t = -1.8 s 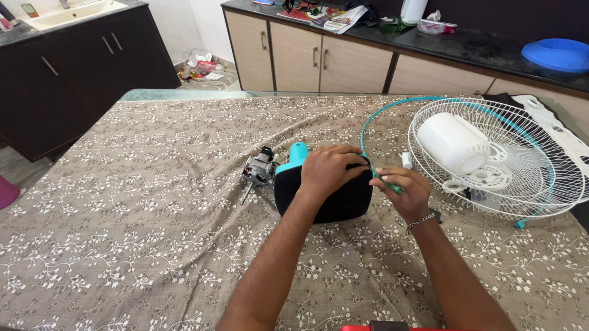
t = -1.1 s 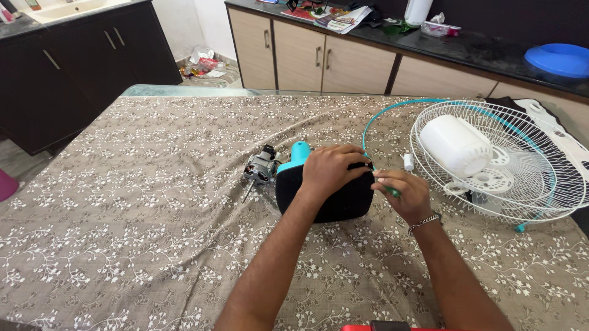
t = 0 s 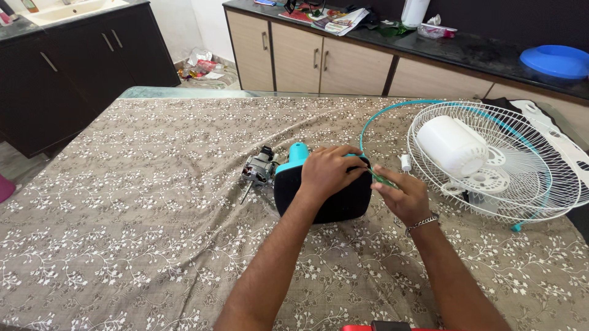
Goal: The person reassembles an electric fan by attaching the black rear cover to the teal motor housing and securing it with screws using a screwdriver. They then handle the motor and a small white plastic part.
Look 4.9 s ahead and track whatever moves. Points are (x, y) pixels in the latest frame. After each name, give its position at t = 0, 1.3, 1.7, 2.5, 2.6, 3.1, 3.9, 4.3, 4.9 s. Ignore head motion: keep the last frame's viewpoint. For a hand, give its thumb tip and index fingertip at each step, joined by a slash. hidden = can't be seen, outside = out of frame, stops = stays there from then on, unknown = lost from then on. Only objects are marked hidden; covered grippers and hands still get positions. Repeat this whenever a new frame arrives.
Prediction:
green screwdriver: (381, 179) (381, 182) (379, 182) (378, 178) (378, 179) (378, 177) (376, 178) (376, 179) (404, 177)
right hand: (372, 188)/(379, 183) (366, 196)/(368, 191) (372, 192)/(373, 188) (380, 183)/(381, 175) (378, 185)/(377, 183) (378, 182)/(381, 175) (378, 185)/(376, 182) (376, 185)/(380, 182) (392, 179)/(391, 181)

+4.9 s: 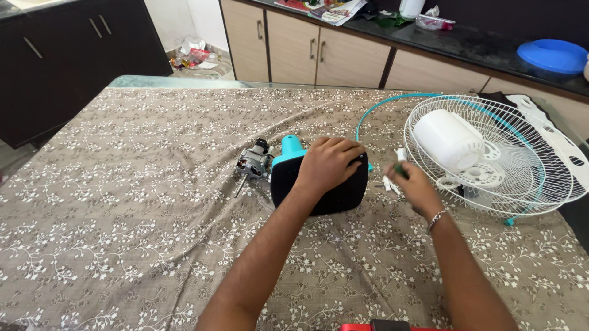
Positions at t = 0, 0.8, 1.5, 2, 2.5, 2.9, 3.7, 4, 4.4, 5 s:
green screwdriver: (400, 170) (395, 199) (386, 204) (366, 192) (301, 174) (294, 170) (301, 168) (310, 180) (306, 197) (297, 197)
small silver screw: hidden hidden hidden (350, 197) (283, 177) (276, 174) stops
left hand: (360, 163)/(363, 149) (282, 179)/(273, 157) (283, 181)/(270, 159) (274, 178)/(269, 158) (274, 178)/(269, 159) (277, 181)/(270, 159) (282, 180)/(269, 161) (282, 174)/(272, 169) stops
right hand: (388, 171)/(387, 174) (387, 212)/(390, 212) (382, 218)/(382, 214) (354, 202)/(353, 197) (285, 178)/(282, 172) (277, 175)/(278, 173) (279, 170)/(289, 168) (321, 164)/(310, 176) (297, 201)/(299, 191) (283, 194)/(287, 187)

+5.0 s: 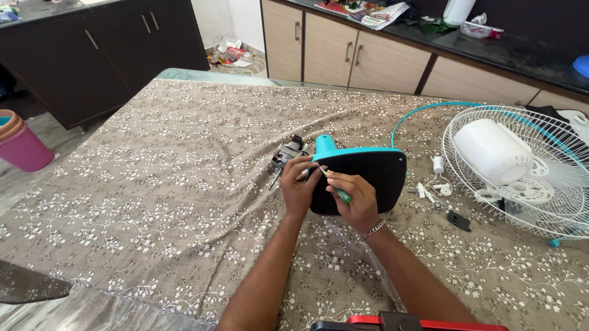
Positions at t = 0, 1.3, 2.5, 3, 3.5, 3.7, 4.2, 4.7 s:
green screwdriver: (340, 191) (325, 186) (320, 177) (321, 177) (323, 176) (324, 179) (323, 177) (325, 184)
right hand: (326, 187)/(331, 180) (324, 196)/(316, 192) (322, 198)/(318, 190) (323, 199)/(315, 188) (325, 192)/(319, 186) (324, 196)/(319, 191) (319, 191)/(314, 185) (317, 198)/(312, 191)

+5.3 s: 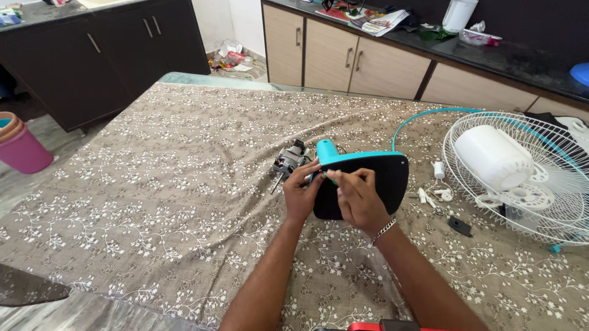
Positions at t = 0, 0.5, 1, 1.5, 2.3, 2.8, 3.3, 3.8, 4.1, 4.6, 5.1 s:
teal fan base with black cover: (361, 184) (360, 183) (360, 184) (360, 183) (359, 183) (358, 181) (357, 183) (366, 184) (367, 182) (365, 170) (361, 157)
green screwdriver: (330, 178) (323, 181) (323, 180) (325, 181) (321, 184) (347, 181) (432, 200) (441, 225) (438, 227) (410, 223) (378, 210)
small silver screw: (402, 163) (402, 163) (402, 163) (402, 163) (402, 163) (402, 163) (402, 163) (402, 163) (402, 163) (407, 139) (391, 115)
small silver screw: hidden hidden hidden (320, 169) (319, 170) (324, 166) (324, 166) (324, 166) (324, 166) (322, 155) (312, 155)
small silver screw: hidden hidden hidden hidden hidden hidden hidden hidden hidden (403, 232) (366, 221)
left hand: (322, 175)/(320, 165) (319, 174)/(319, 168) (319, 174)/(316, 165) (319, 174)/(317, 164) (318, 174)/(316, 166) (324, 179)/(314, 162) (333, 199)/(319, 178) (340, 204)/(336, 188) (339, 195)/(331, 185) (335, 177)/(333, 177) (331, 177)/(336, 183)
right hand: (340, 190)/(335, 171) (324, 198)/(313, 191) (320, 199)/(313, 191) (325, 201)/(320, 194) (320, 192)/(321, 189) (334, 184)/(349, 178) (420, 203)/(423, 201) (433, 237)/(433, 229) (432, 236)/(437, 231) (404, 233)/(404, 235) (370, 222)/(369, 223)

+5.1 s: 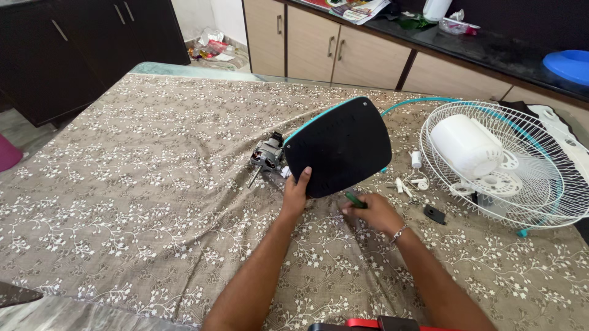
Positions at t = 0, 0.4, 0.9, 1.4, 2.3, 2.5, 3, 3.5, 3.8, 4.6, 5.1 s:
teal fan base with black cover: (338, 147) (324, 136) (327, 137) (332, 139) (333, 140) (333, 140) (332, 139) (337, 141) (334, 139) (339, 143) (325, 133)
green screwdriver: (354, 200) (344, 191) (340, 194) (336, 193) (330, 202) (332, 201) (332, 204) (333, 200) (333, 203) (351, 196) (344, 192)
small silver screw: (365, 104) (334, 86) (338, 89) (351, 92) (353, 93) (353, 92) (350, 92) (358, 94) (354, 91) (366, 98) (332, 82)
small silver screw: (288, 146) (272, 148) (275, 148) (283, 146) (282, 148) (283, 147) (282, 147) (287, 147) (283, 146) (291, 145) (274, 147)
small silver screw: (343, 211) (321, 194) (316, 193) (318, 191) (317, 190) (318, 192) (317, 190) (321, 193) (316, 190) (321, 192) (317, 188)
left hand: (308, 168)/(314, 173) (297, 167)/(304, 165) (300, 168)/(305, 168) (307, 168)/(311, 172) (306, 169)/(311, 175) (307, 169)/(311, 174) (305, 168)/(312, 172) (309, 169)/(315, 174) (306, 169)/(312, 171) (309, 170)/(313, 169) (305, 170)/(308, 166)
right hand: (347, 211)/(346, 212) (325, 197)/(321, 194) (320, 194)/(317, 190) (322, 193)/(320, 193) (320, 203)/(319, 190) (317, 200)/(323, 193) (320, 200)/(318, 189) (316, 200)/(322, 190) (322, 201)/(314, 187) (340, 184)/(339, 190) (330, 196)/(330, 190)

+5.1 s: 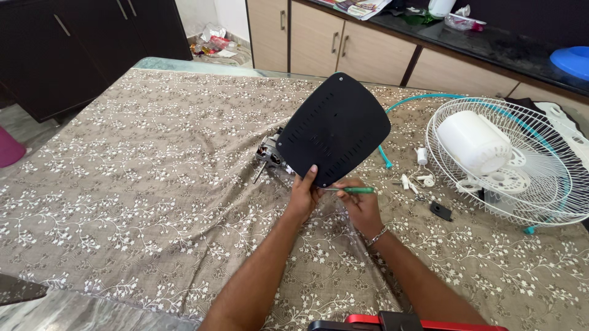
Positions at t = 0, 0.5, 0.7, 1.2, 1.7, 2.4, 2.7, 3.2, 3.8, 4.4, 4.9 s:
green screwdriver: (352, 189) (351, 193) (352, 194) (344, 195) (333, 198) (331, 193) (329, 199) (330, 195) (331, 194) stops
right hand: (338, 193)/(337, 187) (337, 194)/(339, 189) (338, 195)/(340, 189) (331, 195)/(332, 186) (324, 197)/(337, 186) (329, 205)/(323, 193) (322, 212)/(318, 208) (326, 205)/(325, 200) (332, 206)/(328, 196) (336, 198)/(333, 189) (328, 202)/(328, 190)

